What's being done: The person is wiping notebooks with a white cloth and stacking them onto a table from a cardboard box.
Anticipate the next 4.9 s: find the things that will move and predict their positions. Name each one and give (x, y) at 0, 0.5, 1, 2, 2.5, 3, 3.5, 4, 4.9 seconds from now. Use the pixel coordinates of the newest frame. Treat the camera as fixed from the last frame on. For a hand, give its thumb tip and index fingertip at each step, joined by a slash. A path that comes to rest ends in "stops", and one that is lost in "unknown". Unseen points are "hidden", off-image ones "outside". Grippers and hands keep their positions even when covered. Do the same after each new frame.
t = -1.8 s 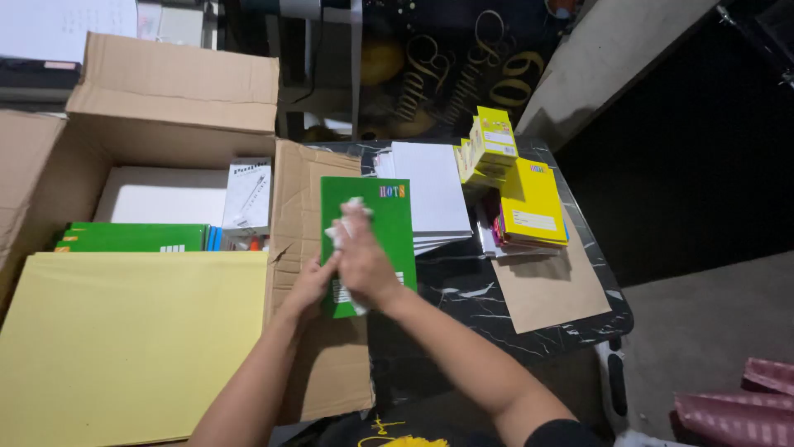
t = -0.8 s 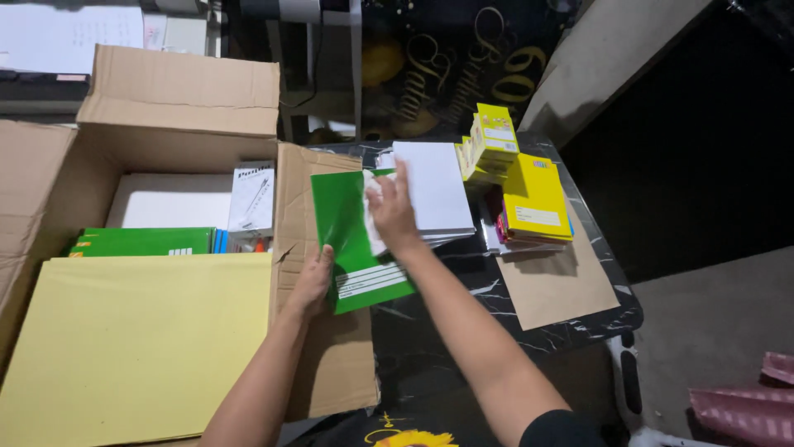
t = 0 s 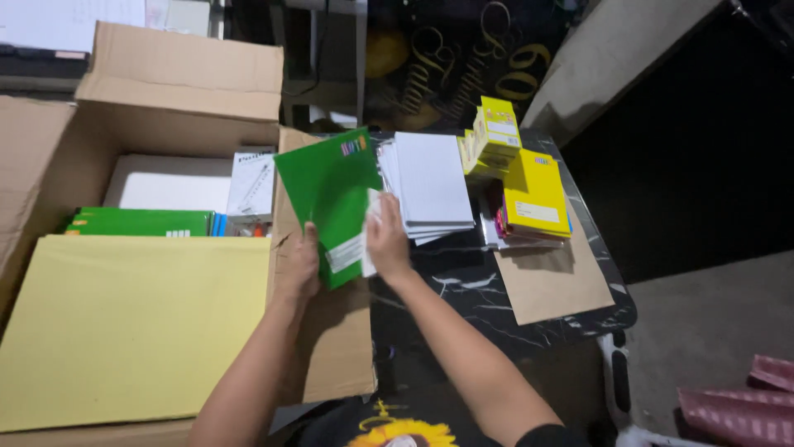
white cloth: (371, 230) (395, 241) (363, 253) (365, 213) (421, 246) (529, 241) (544, 217) (533, 219) (138, 230)
green notebook: (333, 205) (323, 189) (364, 202) (355, 175) (403, 181) (505, 165) (549, 183) (537, 194) (515, 212)
left hand: (307, 226)/(324, 220) (290, 205)/(284, 176) (344, 208)/(365, 215) (332, 188)/(365, 180) (370, 187)/(401, 175) (480, 175)/(463, 161) (531, 190)/(520, 173) (507, 214)/(509, 205) (202, 269)/(197, 256)
right hand: (371, 217)/(383, 194) (389, 199)/(378, 197) (368, 242)/(363, 229) (372, 229)/(381, 202) (419, 241)/(438, 217) (543, 228)/(554, 229) (543, 232)/(553, 217) (531, 221)/(545, 204) (152, 234)/(150, 219)

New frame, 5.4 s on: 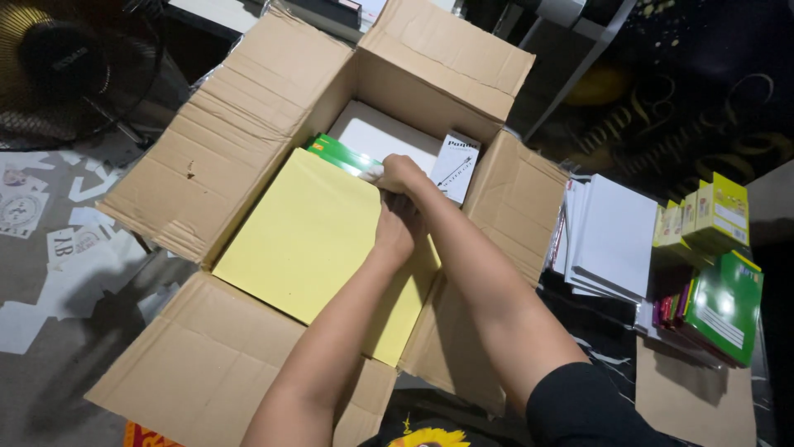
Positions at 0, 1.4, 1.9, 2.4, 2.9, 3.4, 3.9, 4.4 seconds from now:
white cloth: (376, 171) (383, 168) (443, 146) (443, 132) (437, 123) (439, 125) (458, 129) (546, 194)
green notebook: (344, 158) (344, 158) (379, 135) (379, 132) (385, 128) (381, 146) (393, 141) (507, 213)
stack of blue notebooks: hidden hidden hidden hidden hidden (381, 180) (356, 172) (356, 172)
left hand: (422, 210)/(422, 186) (425, 236)/(414, 220) (397, 190)/(392, 185) (368, 141)/(357, 138) (364, 144)/(363, 145) (369, 164)/(354, 151) (389, 153)/(380, 135) (499, 214)/(503, 186)
right hand: (370, 184)/(387, 176) (387, 191)/(402, 177) (428, 149)/(433, 147) (432, 148)/(436, 133) (433, 137)/(437, 119) (436, 137)/(441, 127) (449, 132)/(453, 124) (526, 214)/(542, 197)

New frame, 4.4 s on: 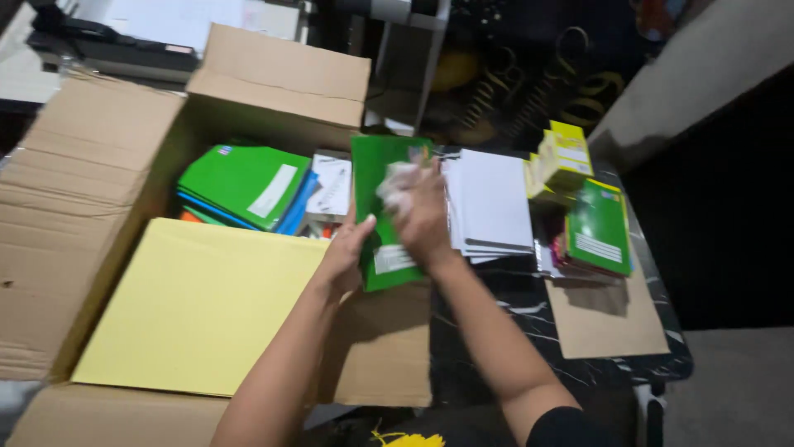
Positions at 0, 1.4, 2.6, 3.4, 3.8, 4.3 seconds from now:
white cloth: (398, 186) (509, 229) (489, 244) (511, 261) (485, 265) (495, 227)
green notebook: (390, 211) (470, 237) (499, 190) (493, 207) (501, 220) (511, 249)
left hand: (371, 216)/(370, 189) (438, 241)/(445, 225) (459, 208)/(493, 201) (462, 222)/(470, 208) (449, 215)/(482, 235) (468, 227)/(487, 224)
right hand: (387, 210)/(396, 190) (486, 256)/(512, 219) (505, 240)/(487, 238) (532, 234)/(517, 229) (479, 287)/(483, 264) (492, 235)/(506, 204)

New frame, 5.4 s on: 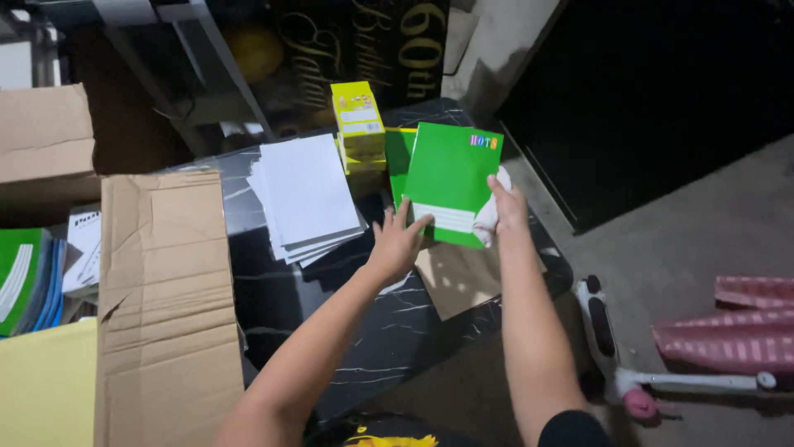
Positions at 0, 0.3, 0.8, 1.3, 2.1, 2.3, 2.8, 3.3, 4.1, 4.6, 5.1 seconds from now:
white cloth: (491, 211) (475, 168) (414, 173) (166, 275) (64, 282) (139, 246) (135, 241) (107, 271) (173, 213) (257, 181) (170, 230)
green notebook: (452, 183) (428, 171) (408, 199) stops
green notebook: (17, 276) (17, 276) (17, 276) (11, 276) (92, 244) (198, 275) (214, 285) (229, 274) (234, 233) (232, 226) (244, 228)
left hand: (418, 239)/(429, 216) (408, 236)/(420, 208) (321, 229)/(324, 202) (33, 291)/outside (68, 283)/(61, 261) (164, 315)/(171, 300) (172, 325)/(167, 292) (170, 312)/(167, 281) (188, 270)/(183, 235) (189, 266)/(183, 226) (197, 267)/(187, 227)
right hand: (489, 175)/(489, 169) (475, 153)/(477, 152) (422, 157)/(427, 152) (163, 258)/(168, 256) (83, 305)/(68, 280) (134, 271)/(140, 240) (134, 274)/(130, 219) (127, 313)/(100, 270) (191, 255)/(179, 212) (240, 202)/(251, 186) (170, 275)/(161, 234)

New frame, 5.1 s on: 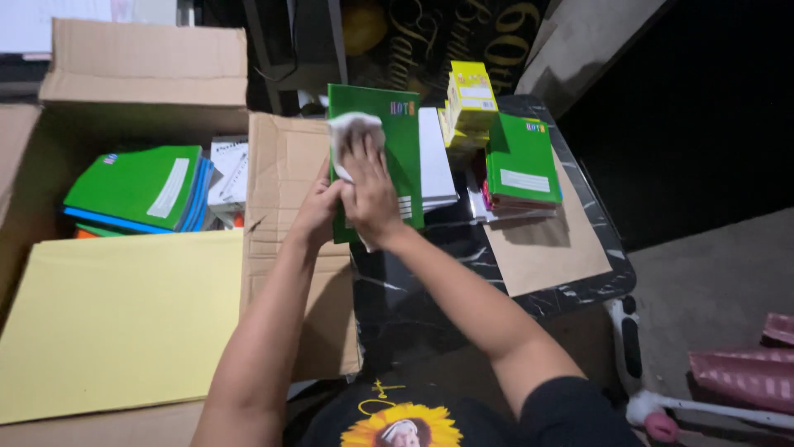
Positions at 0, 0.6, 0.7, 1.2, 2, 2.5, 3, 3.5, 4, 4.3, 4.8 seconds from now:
white cloth: (354, 139) (384, 191) (389, 216) (364, 215) (423, 115) (447, 112) (482, 209) (548, 185) (507, 126) (320, 108) (189, 191)
green notebook: (376, 161) (346, 134) (350, 133) (387, 157) (419, 174) (425, 162) (539, 115) (515, 154) (498, 171) stops
green notebook: (134, 185) (134, 185) (134, 185) (134, 185) (134, 185) (134, 185) (134, 185) (134, 185) (134, 185) (134, 185) (100, 182)
left hand: (351, 180)/(344, 147) (335, 163)/(327, 134) (335, 165)/(327, 133) (359, 149)/(377, 149) (383, 164)/(406, 165) (398, 147)/(424, 150) (516, 137)/(526, 115) (524, 213)/(529, 183) (485, 170)/(482, 165) (210, 137)/(195, 137) (154, 199)/(70, 202)
right hand: (344, 178)/(345, 142) (394, 171)/(392, 156) (409, 163)/(393, 163) (369, 231)/(362, 219) (411, 146)/(410, 122) (446, 122)/(439, 119) (534, 149)/(508, 135) (545, 148)/(543, 154) (507, 105)/(514, 102) (329, 110)/(317, 94) (187, 178)/(177, 172)

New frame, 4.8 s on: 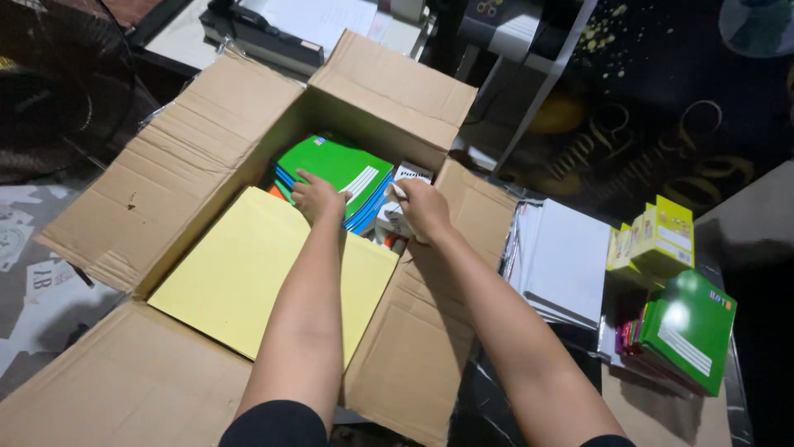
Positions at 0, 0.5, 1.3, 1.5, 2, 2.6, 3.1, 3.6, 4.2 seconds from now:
white cloth: (395, 209) (389, 210) (434, 203) (544, 211) (534, 207) (579, 203) (540, 272) (513, 283) (573, 234)
green notebook: (335, 171) (347, 167) (470, 245) (487, 268) (537, 220) (549, 239) (570, 214) (537, 229) (548, 256)
left hand: (350, 195)/(295, 171) (339, 172)/(308, 182) (427, 242)/(429, 208) (464, 255)/(469, 225) (499, 209)/(507, 199) (520, 221)/(529, 207) (533, 232)/(537, 210) (511, 211)/(553, 234) (507, 218)/(554, 227)
right hand: (400, 198)/(394, 188) (395, 205)/(390, 193) (424, 235)/(438, 200) (505, 225)/(538, 187) (509, 243)/(533, 206) (542, 226)/(571, 200) (563, 262)/(569, 244) (532, 282)/(533, 279) (587, 216)/(603, 197)

